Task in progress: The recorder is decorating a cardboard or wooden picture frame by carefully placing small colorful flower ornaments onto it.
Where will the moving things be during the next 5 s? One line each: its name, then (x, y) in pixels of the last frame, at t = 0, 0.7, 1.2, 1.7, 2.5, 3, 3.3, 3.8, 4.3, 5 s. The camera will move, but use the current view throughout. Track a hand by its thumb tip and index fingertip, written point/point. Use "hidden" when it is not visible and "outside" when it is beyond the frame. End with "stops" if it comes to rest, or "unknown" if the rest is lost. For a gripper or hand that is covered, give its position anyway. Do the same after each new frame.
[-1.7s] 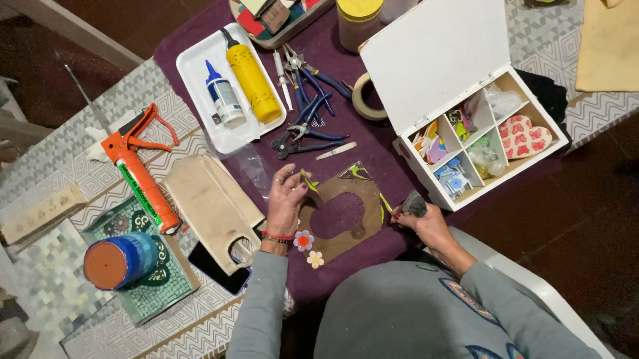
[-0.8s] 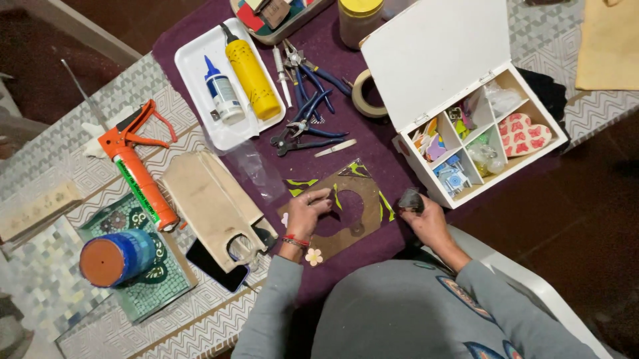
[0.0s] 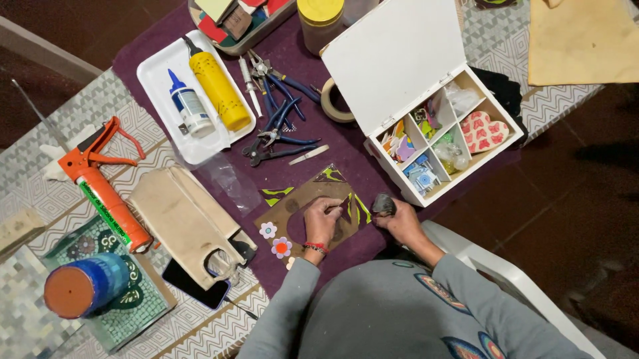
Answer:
small dark gray container: (383, 205) (384, 205) (384, 204) (347, 177) (342, 152) (350, 156) stops
thin green and black shard: (350, 207) (340, 196) (340, 197) (282, 172) (291, 167) (297, 163) (252, 176) (280, 192) (293, 188) (327, 179)
left hand: (341, 212)/(341, 204) (330, 194)/(330, 189) (343, 204)/(337, 192) (283, 178)/(276, 166) (281, 175)/(283, 171) (297, 168)/(290, 156) (250, 184)/(244, 176) (264, 188)/(262, 182) (275, 188)/(276, 181) (318, 173)/(326, 157)
right hand: (374, 222)/(379, 215) (375, 221)/(380, 215) (375, 219)/(381, 213) (356, 182)/(354, 167) (347, 171)/(332, 153) (335, 183)/(329, 160) (334, 186)/(326, 167) (333, 186)/(327, 169) (337, 184)/(328, 167) (340, 181)/(332, 160)

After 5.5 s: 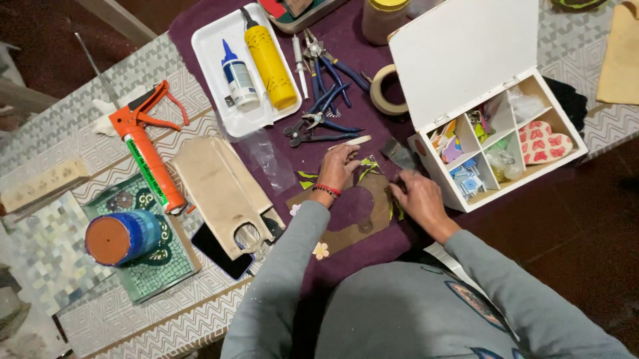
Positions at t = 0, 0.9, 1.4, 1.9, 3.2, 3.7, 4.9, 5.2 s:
wide green and black shard: (307, 178) (311, 178) (316, 177) (319, 159) (374, 175) (374, 170) (300, 158) (298, 166)
long pointed green and black shard: (396, 207) (396, 202) (400, 201) (401, 201) (402, 201) (406, 200) (375, 180) (318, 167)
left hand: (358, 165)/(360, 148) (301, 186)/(302, 171) (306, 173)/(309, 167) (305, 149)/(308, 143) (364, 180)/(360, 156) (371, 184)/(370, 150) (300, 167)/(296, 152) (289, 170)/(282, 151)
right hand: (392, 188)/(397, 179) (391, 214)/(402, 205) (394, 212)/(404, 204) (395, 213)/(405, 203) (393, 214)/(405, 204) (396, 213)/(405, 203) (378, 192)/(386, 181) (338, 169)/(334, 164)

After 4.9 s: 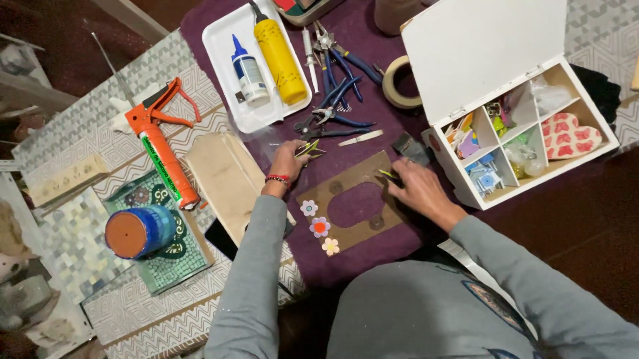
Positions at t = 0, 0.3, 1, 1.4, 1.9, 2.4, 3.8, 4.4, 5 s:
brown picture frame with oval opening: (355, 203) (355, 203) (355, 203) (357, 212) (354, 214) (349, 192) (363, 198) stops
pale lilac flower with blue center: (309, 207) (309, 207) hidden hidden hidden (314, 225) (356, 244) (342, 244) (355, 246)
purple flower with red center: (319, 226) (319, 226) (319, 226) (317, 234) (322, 243) (335, 233) (377, 240) stops
cream flower with yellow center: (330, 246) (330, 246) (330, 246) (328, 253) (336, 260) (357, 241) (400, 233) stops
long pointed green and black shard: (386, 175) (333, 160) (316, 177) stops
left hand: (309, 159)/(306, 144) (298, 163)/(291, 144) (312, 204)/(315, 191) (307, 199)/(313, 194) (309, 219)/(312, 202) (307, 229)/(306, 206) (368, 257)/(338, 234) (347, 252)/(314, 230) (362, 256)/(342, 231)
right hand: (389, 186)/(397, 175) (348, 162)/(344, 157) (417, 224)/(420, 204) (418, 219)/(414, 213) (414, 201)/(411, 203) (389, 149)/(391, 152) (403, 246)/(413, 209) (405, 245)/(409, 211) (405, 243)/(408, 212)

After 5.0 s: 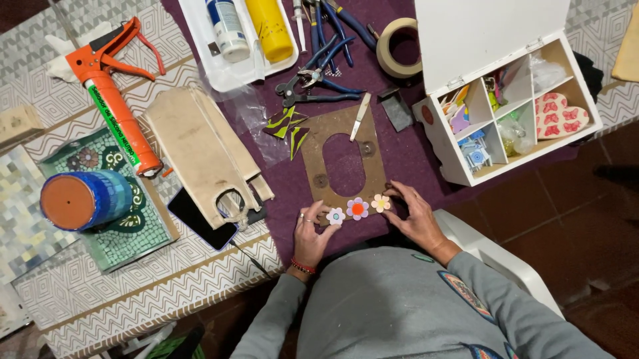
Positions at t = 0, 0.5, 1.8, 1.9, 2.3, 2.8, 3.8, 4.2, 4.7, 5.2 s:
left hand: (341, 225)/(322, 200) (339, 224)/(324, 200) (338, 223)/(322, 200) (338, 224)/(322, 200) (338, 223)/(322, 200) (337, 225)/(315, 199) (333, 224)/(313, 199) (329, 224)/(305, 197) (330, 224)/(313, 199) (328, 222)/(313, 198)

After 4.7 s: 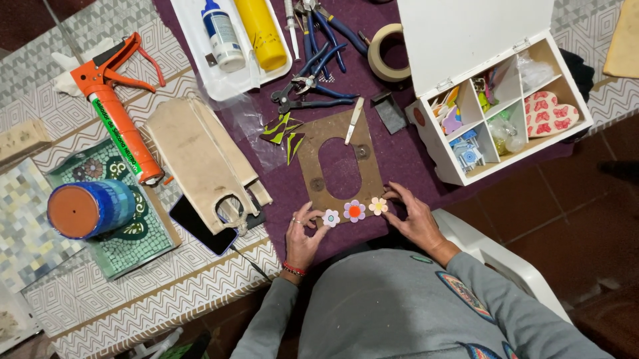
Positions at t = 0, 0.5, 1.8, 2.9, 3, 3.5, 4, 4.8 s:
left hand: (329, 227)/(311, 203) (327, 225)/(312, 202) (326, 223)/(312, 201) (325, 223)/(313, 203) (323, 223)/(312, 203) (337, 227)/(313, 205) (350, 228)/(329, 203) (357, 221)/(346, 188)

